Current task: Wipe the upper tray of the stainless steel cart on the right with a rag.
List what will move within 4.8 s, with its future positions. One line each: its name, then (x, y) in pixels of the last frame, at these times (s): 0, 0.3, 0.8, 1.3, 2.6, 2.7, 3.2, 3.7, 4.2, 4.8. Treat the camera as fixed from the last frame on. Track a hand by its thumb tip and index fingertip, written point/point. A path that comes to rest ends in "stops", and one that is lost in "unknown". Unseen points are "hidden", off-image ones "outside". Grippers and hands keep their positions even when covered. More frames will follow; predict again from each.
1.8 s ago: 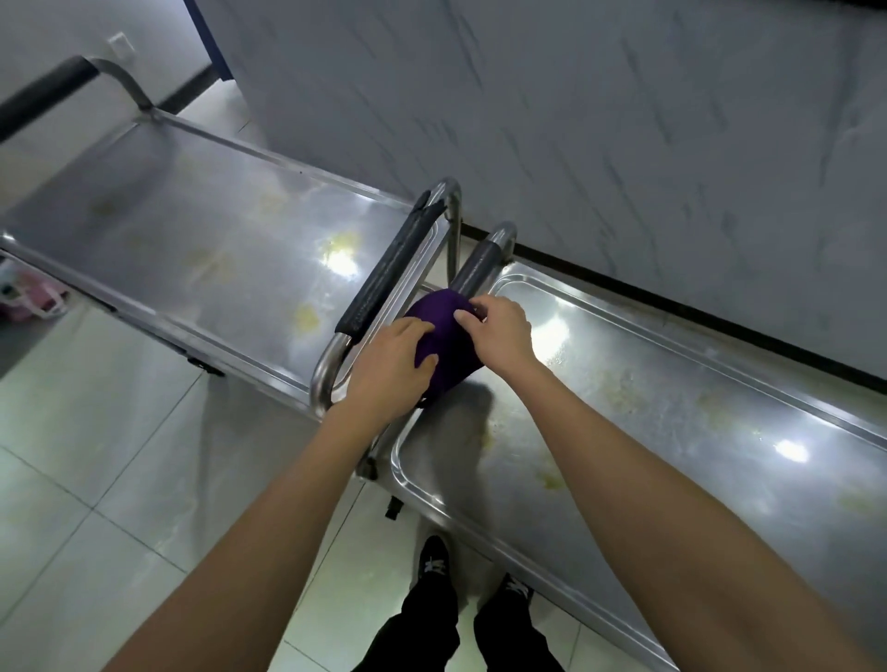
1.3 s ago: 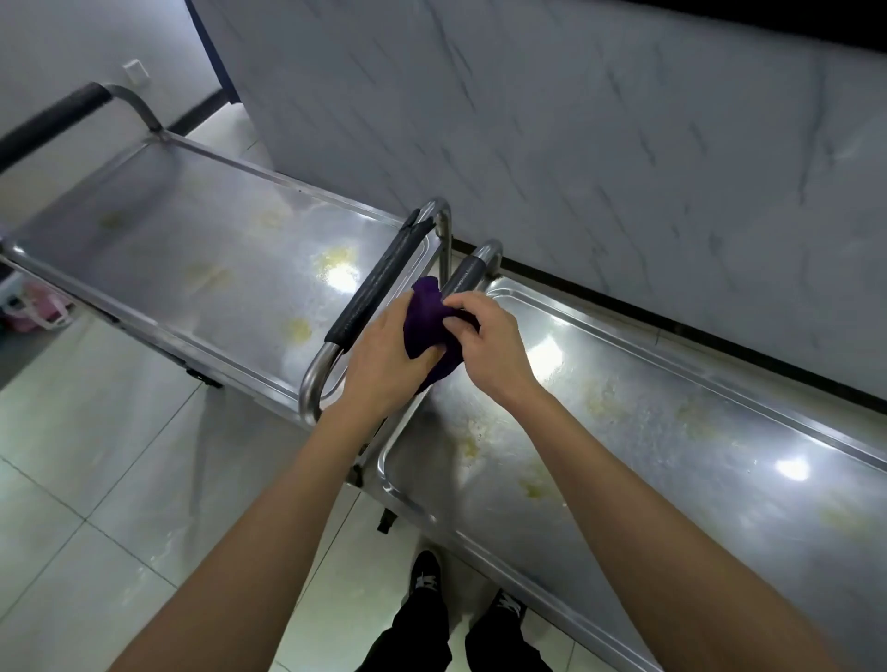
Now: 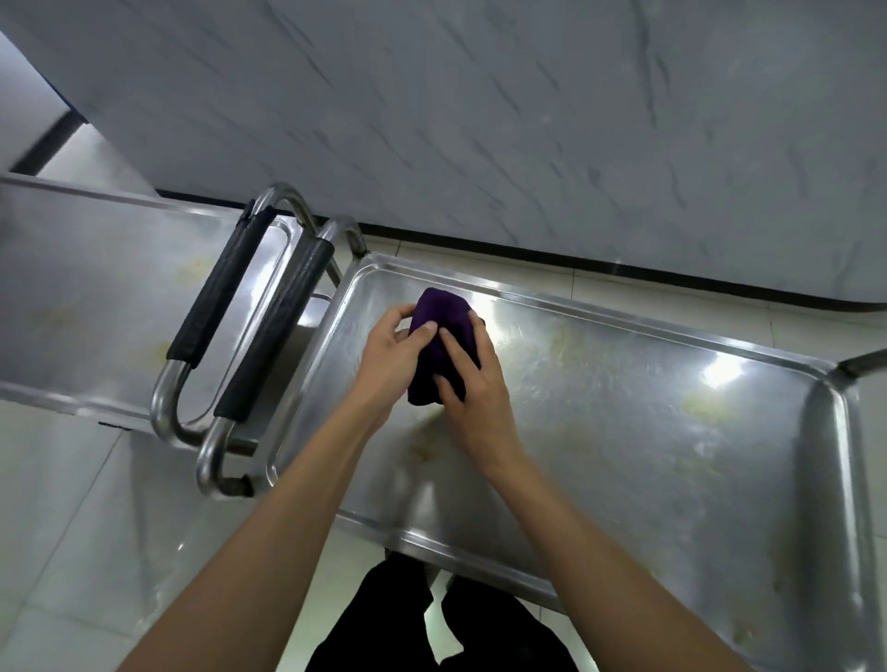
purple rag: (442, 344) (414, 318) (374, 293) (378, 296) (540, 335) (554, 339) (584, 369) (513, 363) (416, 346) (357, 331)
left hand: (429, 322)/(428, 306) (383, 305)/(386, 292) (346, 327)/(353, 311) (342, 338)/(342, 318) (483, 352)/(485, 328) (496, 353)/(496, 327) (493, 356)/(491, 347) (432, 350)/(441, 335) (336, 361)/(340, 353) (322, 362)/(323, 326)
right hand: (442, 376)/(448, 327) (427, 339)/(427, 310) (375, 300)/(380, 281) (363, 307)/(367, 279) (529, 341)/(539, 314) (544, 345)/(553, 317) (572, 378)/(582, 350) (496, 372)/(505, 342) (397, 355)/(406, 325) (344, 342)/(344, 315)

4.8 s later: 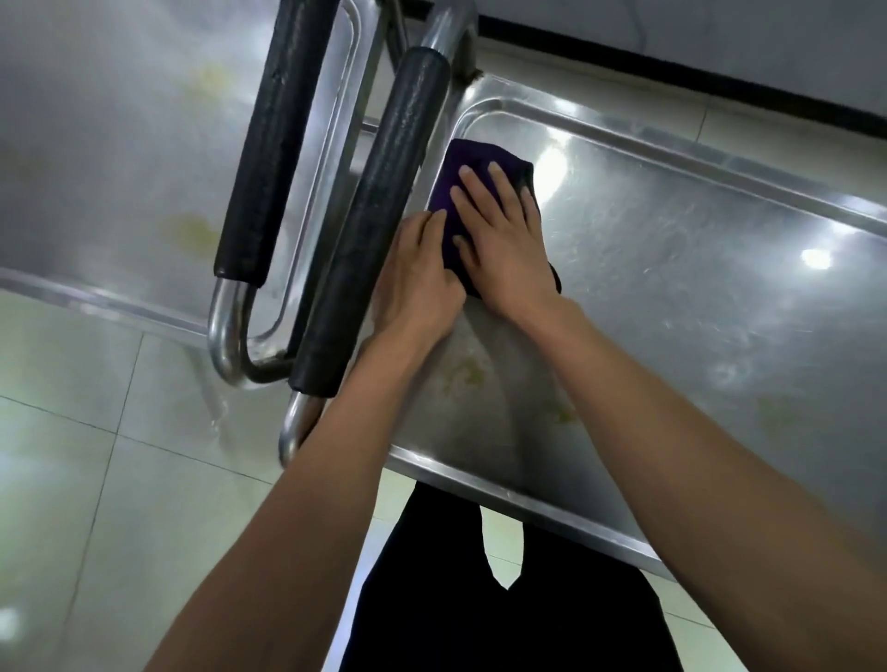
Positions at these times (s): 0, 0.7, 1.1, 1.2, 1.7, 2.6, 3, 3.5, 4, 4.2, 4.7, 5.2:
purple rag: (482, 216) (695, 323) (772, 381) (760, 398) (692, 368) (450, 283) (482, 324) (628, 384) (766, 446) (750, 469) (631, 427) (495, 382)
left hand: (436, 268)/(433, 207) (610, 355)/(620, 311) (693, 386)/(685, 354) (690, 381)/(681, 352) (583, 370)/(585, 325) (406, 343)/(394, 290) (418, 349)/(414, 317) (561, 385)/(554, 355) (682, 435)/(670, 414) (675, 435)/(669, 409) (550, 420)/(550, 385) (393, 409)/(391, 374)
right hand: (463, 235)/(461, 186) (675, 334)/(687, 284) (746, 394)/(762, 345) (738, 409)/(755, 361) (665, 382)/(677, 334) (427, 303)/(419, 257) (460, 341)/(454, 294) (612, 400)/(612, 350) (745, 458)/(759, 409) (725, 483)/(740, 435) (606, 444)/(612, 396) (473, 402)/(475, 355)

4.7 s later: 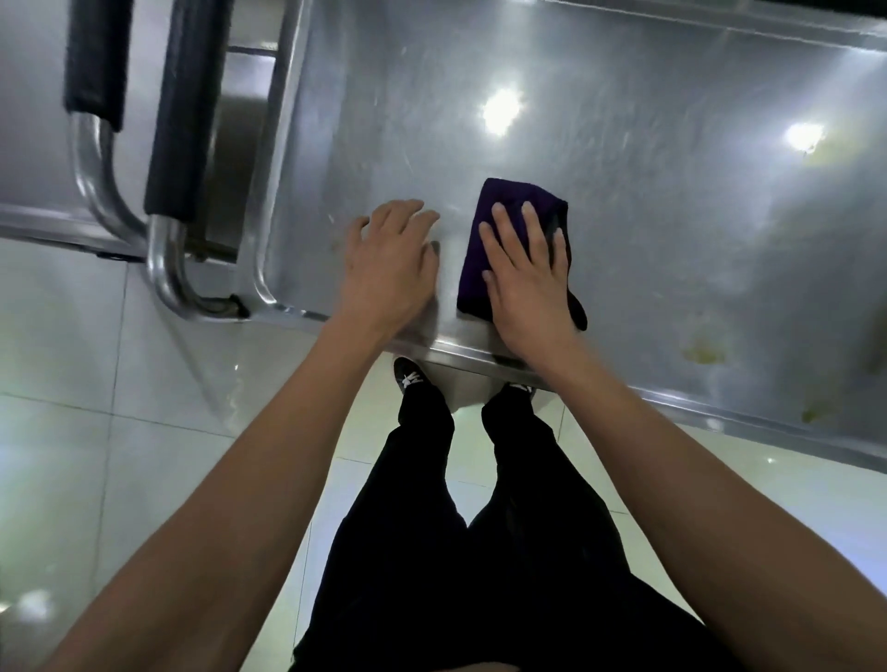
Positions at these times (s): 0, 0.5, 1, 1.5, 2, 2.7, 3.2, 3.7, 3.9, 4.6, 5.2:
purple rag: (514, 251) (384, 228) (317, 215) (377, 283) (519, 305) (623, 302) (643, 198) (681, 86) (690, 66) (882, 91) outside
left hand: (425, 242)/(428, 215) (288, 261)/(285, 232) (275, 278)/(267, 224) (309, 280)/(310, 244) (442, 272)/(447, 243) (564, 267)/(562, 242) (565, 220)/(561, 222) (580, 177)/(582, 160) (605, 150)/(600, 142) (761, 137)/(759, 109) (794, 144)/(770, 125)
right hand: (494, 272)/(493, 224) (367, 250)/(362, 205) (301, 240)/(283, 199) (366, 307)/(350, 266) (506, 326)/(495, 281) (606, 327)/(600, 270) (638, 232)/(621, 165) (675, 107)/(656, 51) (668, 72)/(663, 29) (860, 92)/(873, 44) outside

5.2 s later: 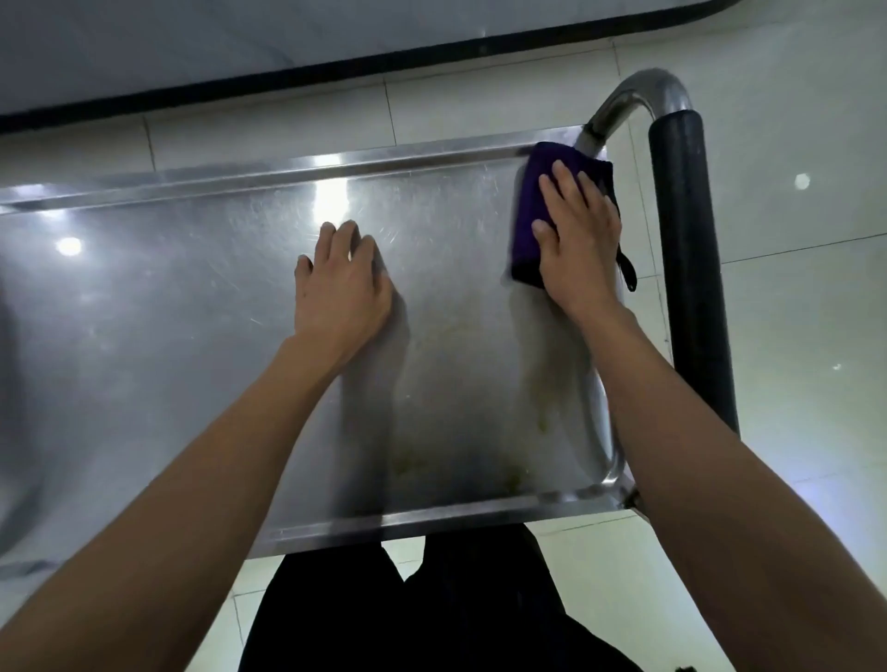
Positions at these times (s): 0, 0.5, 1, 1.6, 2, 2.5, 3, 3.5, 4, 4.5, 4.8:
purple rag: (565, 216) (530, 250) (362, 283) (409, 293) (539, 266) (589, 214) (603, 321) (545, 318) (411, 327) (408, 344) (485, 348)
left hand: (376, 274)/(361, 256) (332, 303)/(332, 273) (273, 356)/(273, 311) (313, 366)/(313, 330) (371, 356)/(358, 336) (403, 317)/(395, 295) (408, 311)/(403, 283) (368, 351)/(360, 313) (326, 356)/(342, 300) (344, 362)/(360, 309) (404, 386)/(415, 345)
right hand: (545, 222)/(550, 177) (504, 259)/(512, 215) (336, 304)/(333, 254) (392, 312)/(385, 264) (520, 280)/(518, 233) (574, 228)/(572, 178) (584, 335)/(584, 289) (523, 333)/(520, 287) (392, 354)/(377, 301) (392, 369)/(376, 323) (466, 364)/(458, 318)

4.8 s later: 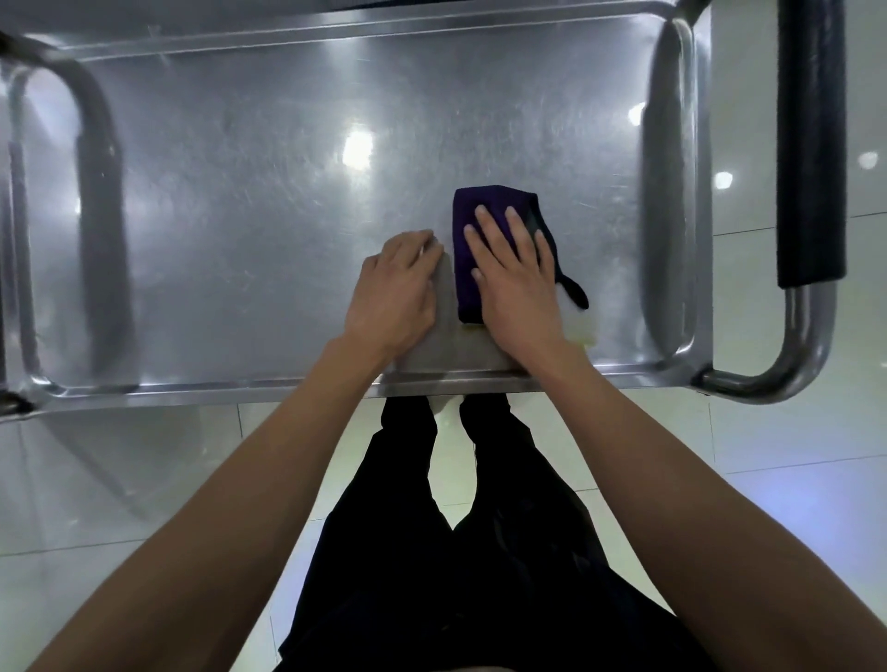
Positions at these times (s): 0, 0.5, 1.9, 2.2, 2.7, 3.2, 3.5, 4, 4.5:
purple rag: (502, 255) (662, 260) (418, 315) (402, 319) (508, 318) (660, 320) (658, 317) (657, 252) (643, 53)
left hand: (419, 286)/(432, 248) (512, 274)/(511, 254) (338, 362)/(344, 333) (323, 365)/(328, 339) (378, 342)/(385, 316) (537, 290)/(549, 259) (580, 251)/(589, 218) (567, 169)/(569, 137) (566, 187)/(557, 140)
right hand: (482, 271)/(476, 222) (641, 275)/(645, 227) (395, 342)/(389, 289) (371, 339)/(379, 290) (487, 335)/(491, 287) (635, 335)/(647, 285) (633, 333)/(644, 283) (628, 273)/(643, 215) (612, 78)/(626, 14)

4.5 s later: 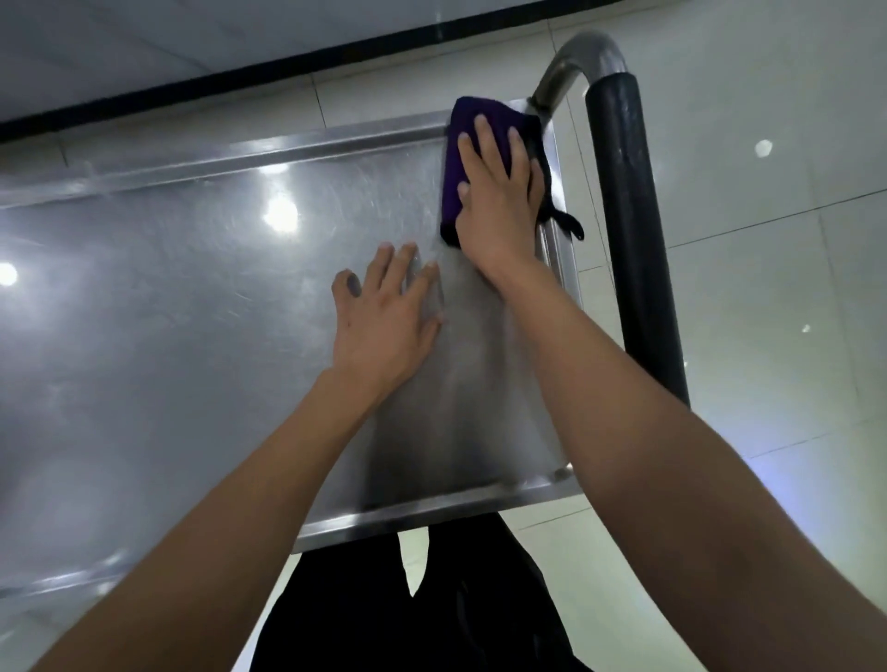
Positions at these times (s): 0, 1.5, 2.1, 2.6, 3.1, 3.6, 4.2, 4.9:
purple rag: (493, 172) (508, 426) (453, 217) (438, 191) (464, 388) (465, 456) (404, 275) (376, 230)
left hand: (436, 312)/(423, 262) (442, 340)/(399, 265) (389, 322)/(379, 277) (380, 337)/(371, 282) (371, 340)/(369, 289) (371, 336)/(369, 285) (311, 323)/(314, 296) (321, 355)/(309, 301)
right hand: (468, 197)/(470, 136) (484, 446)/(484, 394) (429, 234)/(427, 183) (416, 210)/(413, 156) (443, 414)/(438, 363) (449, 491)/(437, 435) (382, 294)/(374, 241) (354, 251)/(349, 197)

